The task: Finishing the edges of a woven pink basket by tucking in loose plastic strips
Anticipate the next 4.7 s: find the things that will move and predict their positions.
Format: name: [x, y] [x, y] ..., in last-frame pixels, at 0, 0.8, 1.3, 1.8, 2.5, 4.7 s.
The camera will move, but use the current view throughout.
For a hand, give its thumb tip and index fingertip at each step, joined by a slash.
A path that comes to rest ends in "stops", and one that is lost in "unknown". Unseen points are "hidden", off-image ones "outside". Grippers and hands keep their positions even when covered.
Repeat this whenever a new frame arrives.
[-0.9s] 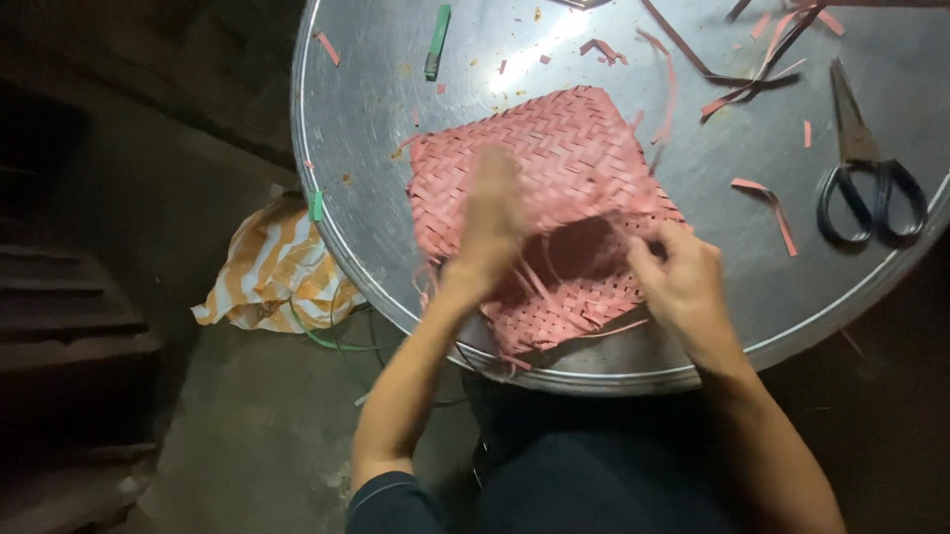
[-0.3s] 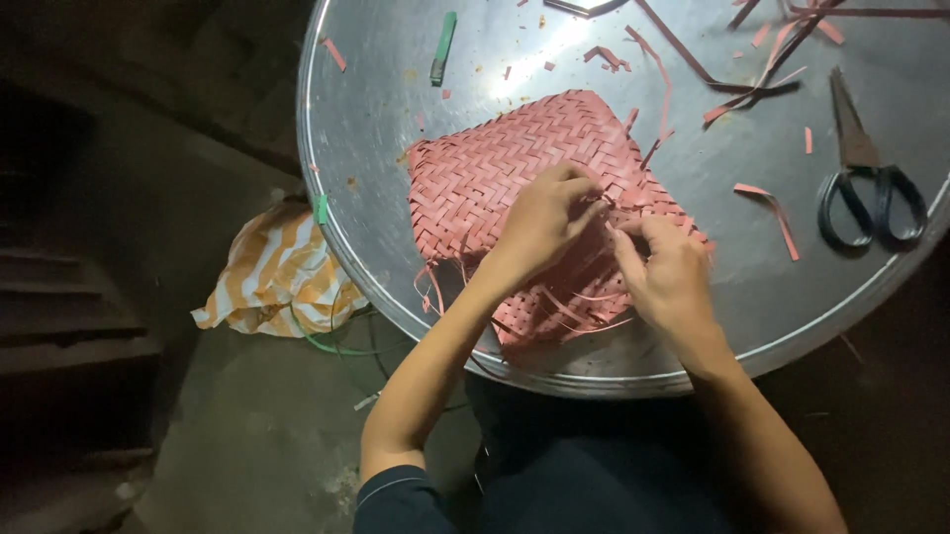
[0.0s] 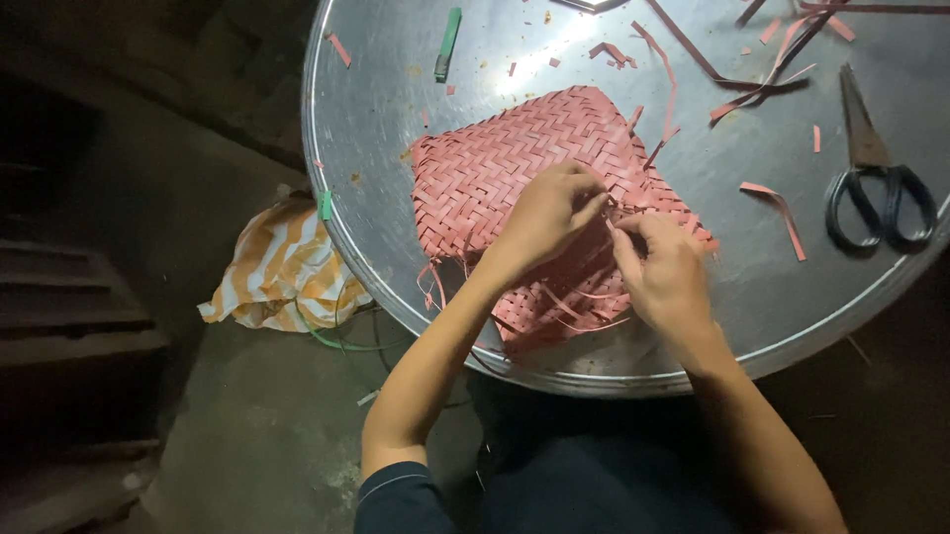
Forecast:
pink woven basket: [551, 217] [550, 215] [548, 214] [548, 213] [546, 212] [579, 163]
left hand: [606, 200]/[607, 198] [598, 217]/[598, 204] [602, 208]/[598, 203] [604, 215]/[608, 202] [607, 193]/[606, 191] [439, 173]/[445, 138]
right hand: [616, 232]/[616, 228] [611, 231]/[625, 212] [608, 217]/[610, 204] [615, 206]/[613, 201] [611, 206]/[614, 203] outside/[930, 370]

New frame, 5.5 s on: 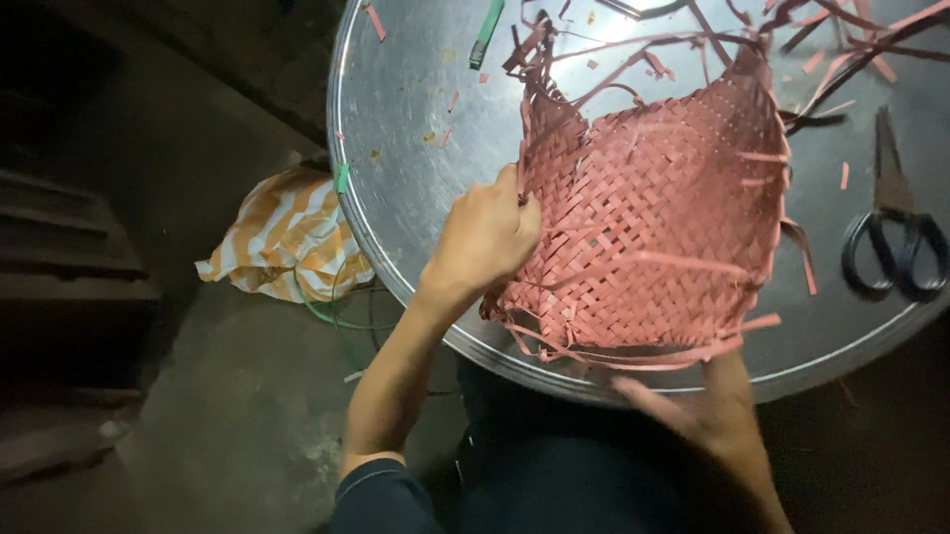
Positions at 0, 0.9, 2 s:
pink woven basket: [641, 215] [587, 226] [632, 220]
left hand: [529, 203]/[516, 198] [502, 236]/[488, 197] [530, 314]/[527, 295]
right hand: [641, 398]/[740, 294] [667, 327]/[688, 304] [646, 342]/[627, 322]

